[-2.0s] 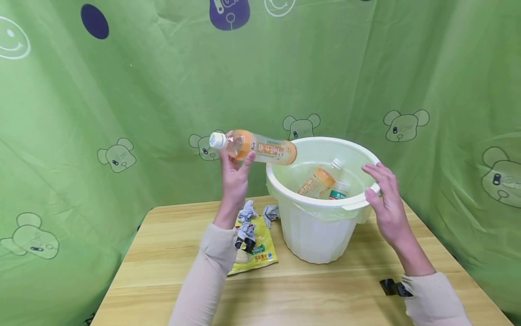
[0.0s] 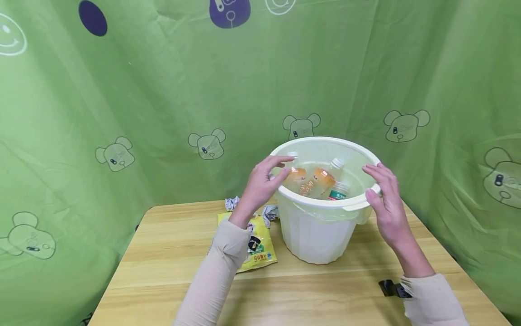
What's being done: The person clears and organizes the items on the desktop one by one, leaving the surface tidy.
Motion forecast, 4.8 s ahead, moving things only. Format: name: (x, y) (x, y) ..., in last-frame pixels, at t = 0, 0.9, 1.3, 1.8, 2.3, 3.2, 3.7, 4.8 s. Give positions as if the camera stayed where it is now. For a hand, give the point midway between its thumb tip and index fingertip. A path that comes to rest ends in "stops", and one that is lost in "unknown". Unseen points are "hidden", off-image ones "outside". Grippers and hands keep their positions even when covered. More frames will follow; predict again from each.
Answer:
left hand: (304, 164) (293, 158) (274, 166) (262, 194) (261, 224) (261, 235) (260, 233) (260, 228)

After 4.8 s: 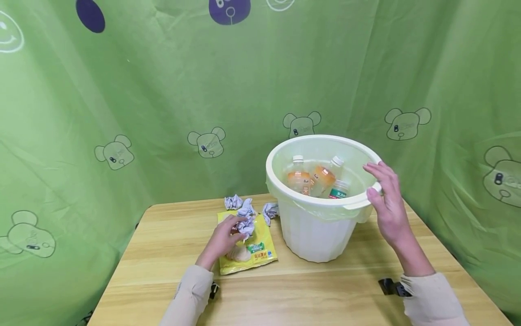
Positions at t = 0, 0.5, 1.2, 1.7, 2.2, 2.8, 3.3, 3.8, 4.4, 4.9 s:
crumpled paper ball: (246, 227) (246, 223) (242, 209) (241, 199) (239, 190) (246, 176) (258, 165) (273, 161) (290, 164) (301, 164)
left hand: (260, 226) (260, 222) (256, 211) (254, 201) (253, 192) (260, 178) (272, 167) (287, 163) (303, 165) (311, 166)

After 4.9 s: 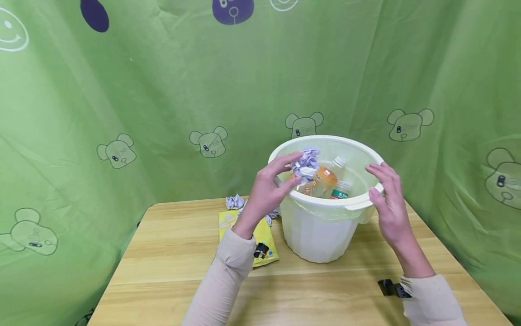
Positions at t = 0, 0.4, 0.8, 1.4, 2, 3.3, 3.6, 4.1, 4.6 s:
crumpled paper ball: (248, 212) (248, 212) (248, 212) (248, 212) (248, 212) (248, 211) (247, 210) (245, 201) (243, 183)
left hand: (313, 167) (314, 166) (314, 167) (284, 161) (266, 177) (261, 213) (261, 211) (259, 202) (255, 186)

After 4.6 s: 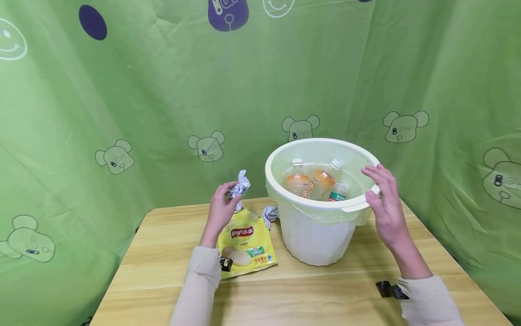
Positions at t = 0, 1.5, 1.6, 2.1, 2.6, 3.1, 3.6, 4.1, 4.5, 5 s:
crumpled paper ball: (240, 186) (289, 167) (292, 167) (300, 192) hidden hidden hidden hidden hidden hidden
left hand: (253, 189) (300, 171) (303, 171) (309, 175) (308, 174) (287, 166) (273, 186) (280, 207) (282, 212) (280, 213)

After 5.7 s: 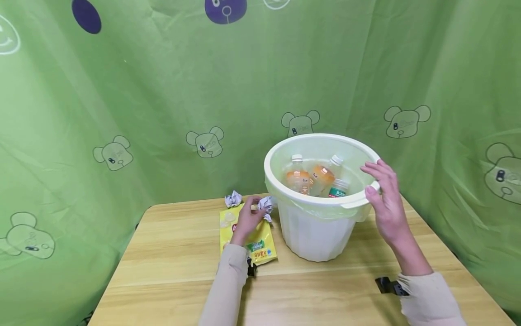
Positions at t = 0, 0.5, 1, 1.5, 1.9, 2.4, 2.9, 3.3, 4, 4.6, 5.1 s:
crumpled paper ball: (265, 206) (264, 203) (257, 195) (248, 184) (243, 175) (242, 165) (247, 157) (257, 154) (284, 155) (299, 158) (306, 160)
left hand: (277, 203) (275, 200) (266, 194) (257, 185) (253, 177) (250, 168) (253, 161) (263, 158) (286, 159) (299, 162) (305, 162)

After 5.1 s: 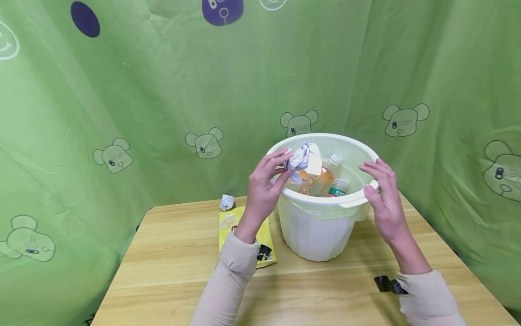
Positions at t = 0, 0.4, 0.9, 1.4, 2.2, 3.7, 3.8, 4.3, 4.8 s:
crumpled paper ball: (304, 160) (309, 163) (328, 189) stops
small crumpled paper ball: (227, 202) (227, 202) (227, 202) (227, 202) hidden (232, 206) (232, 205) (231, 196) (234, 185)
left hand: (304, 162) (310, 163) (312, 164) (310, 162) (251, 160) (245, 205) (245, 204) (245, 196) (248, 186)

